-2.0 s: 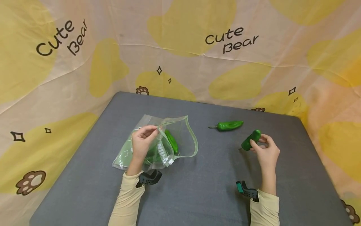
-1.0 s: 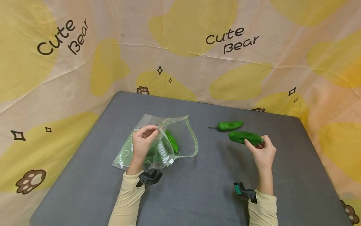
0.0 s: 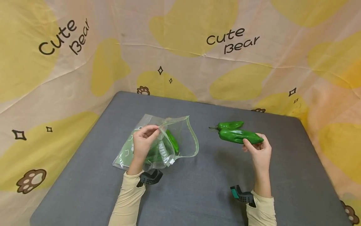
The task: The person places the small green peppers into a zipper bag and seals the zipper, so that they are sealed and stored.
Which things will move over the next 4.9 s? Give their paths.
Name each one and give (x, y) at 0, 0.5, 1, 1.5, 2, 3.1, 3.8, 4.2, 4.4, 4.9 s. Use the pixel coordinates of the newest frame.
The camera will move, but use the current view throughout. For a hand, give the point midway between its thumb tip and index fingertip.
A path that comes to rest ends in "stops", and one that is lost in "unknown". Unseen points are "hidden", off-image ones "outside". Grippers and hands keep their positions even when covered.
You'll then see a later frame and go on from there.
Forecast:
dark green pepper: (240, 137) (228, 138) (219, 140) (209, 141) (205, 142) (197, 142) (189, 143) (185, 142) (184, 142) (180, 144)
right hand: (245, 138) (235, 141) (227, 141) (216, 141) (214, 142) (206, 142) (197, 142) (193, 142) (192, 143) (189, 144)

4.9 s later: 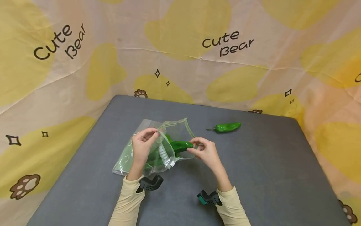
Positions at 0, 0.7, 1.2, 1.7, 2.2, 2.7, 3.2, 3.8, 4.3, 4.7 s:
dark green pepper: (177, 147) (174, 147) (171, 148) (169, 150) hidden hidden hidden hidden hidden hidden
right hand: (186, 147) (186, 147) (182, 149) (179, 149) (184, 146) (206, 138) (213, 133) (218, 129) stops

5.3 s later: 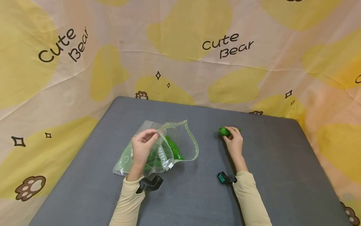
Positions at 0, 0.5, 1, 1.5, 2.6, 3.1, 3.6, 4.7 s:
green pepper with curved stem: (228, 132) (227, 134) (227, 135) (224, 134) (212, 140) (202, 143) (194, 145) (186, 146)
right hand: (222, 131) (225, 134) (227, 137) (227, 138) (220, 140) (211, 141) (205, 144) (196, 149)

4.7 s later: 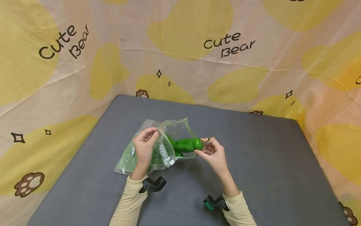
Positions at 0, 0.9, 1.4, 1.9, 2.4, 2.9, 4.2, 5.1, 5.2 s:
clear zipper bag with green bear print: (157, 146) (157, 146) (157, 146) (157, 146) (158, 147) (159, 148) (158, 150) (163, 152) (164, 152)
green pepper with curved stem: (187, 145) (181, 143) (181, 147) (181, 147) (179, 143) (179, 140) (177, 141) hidden hidden
left hand: (156, 131) (157, 131) (157, 131) (156, 131) (158, 131) (160, 132) (164, 134) (187, 142) (190, 144)
right hand: (197, 149) (193, 147) (191, 148) (192, 157) (191, 150) (189, 146) (191, 144) (201, 160) (201, 163)

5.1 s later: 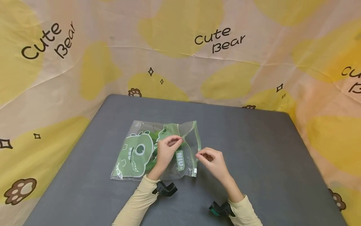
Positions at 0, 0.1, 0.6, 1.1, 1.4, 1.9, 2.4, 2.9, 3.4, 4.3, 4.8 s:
left hand: (180, 140) (183, 141) (191, 146) (194, 151) (194, 152) (197, 156) (197, 166) (198, 178) stops
right hand: (195, 157) (195, 159) (195, 172) (197, 178) (199, 182) (198, 185) (198, 185) (198, 185) (199, 177) (199, 155) (199, 145)

